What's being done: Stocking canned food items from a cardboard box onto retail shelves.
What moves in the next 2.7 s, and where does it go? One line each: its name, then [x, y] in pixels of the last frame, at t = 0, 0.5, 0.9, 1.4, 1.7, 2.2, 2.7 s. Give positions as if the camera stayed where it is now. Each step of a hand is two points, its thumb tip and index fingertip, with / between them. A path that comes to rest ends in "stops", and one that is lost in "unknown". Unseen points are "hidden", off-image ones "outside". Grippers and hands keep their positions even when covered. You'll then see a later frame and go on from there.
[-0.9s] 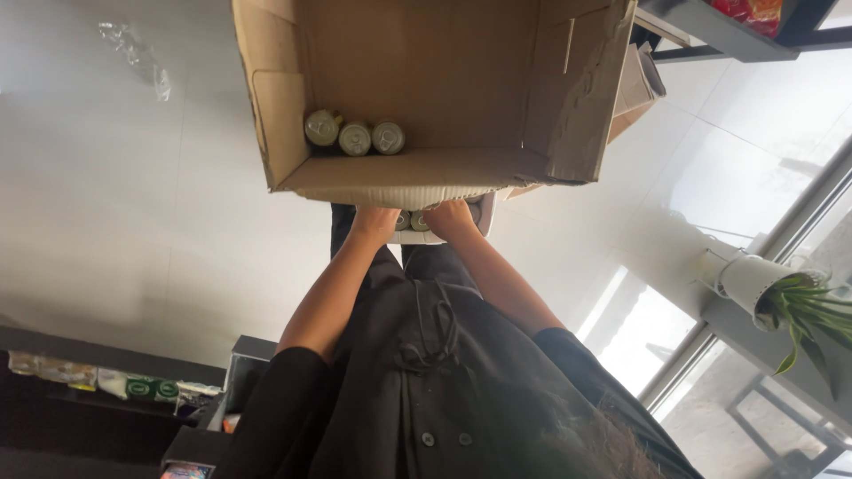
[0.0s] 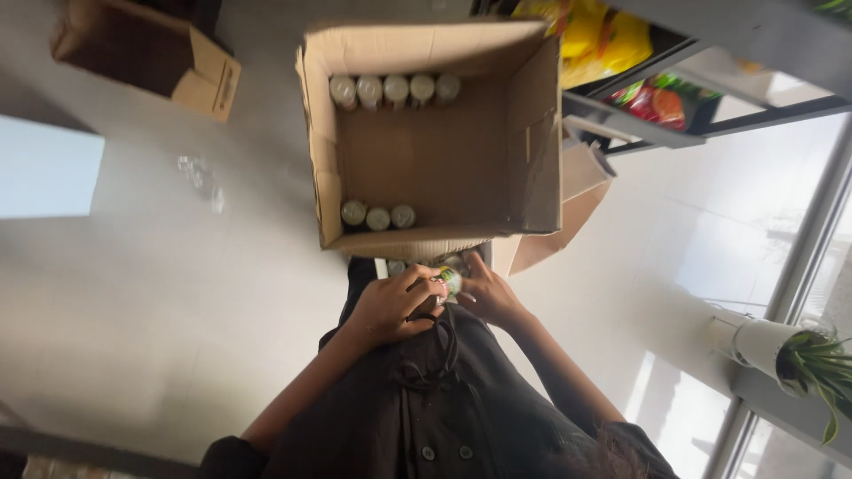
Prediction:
small pull-tab food can: [434, 293] [446, 211] [437, 207] [427, 201] stops
small pull-tab food can: [451, 281] [473, 213] [466, 196] [446, 208] stops
left hand: [433, 319]/[439, 288] [433, 214]/[440, 197] [433, 214]/[437, 197] [427, 229]/[418, 216] [429, 247]/[424, 237] [418, 298]/[421, 294] [410, 313]/[407, 295]
right hand: [456, 297]/[446, 284] [463, 255]/[455, 243] [456, 224]/[453, 210] [446, 220]/[440, 215] [443, 211]/[434, 198] [485, 283]/[478, 285] [449, 297]/[437, 273]

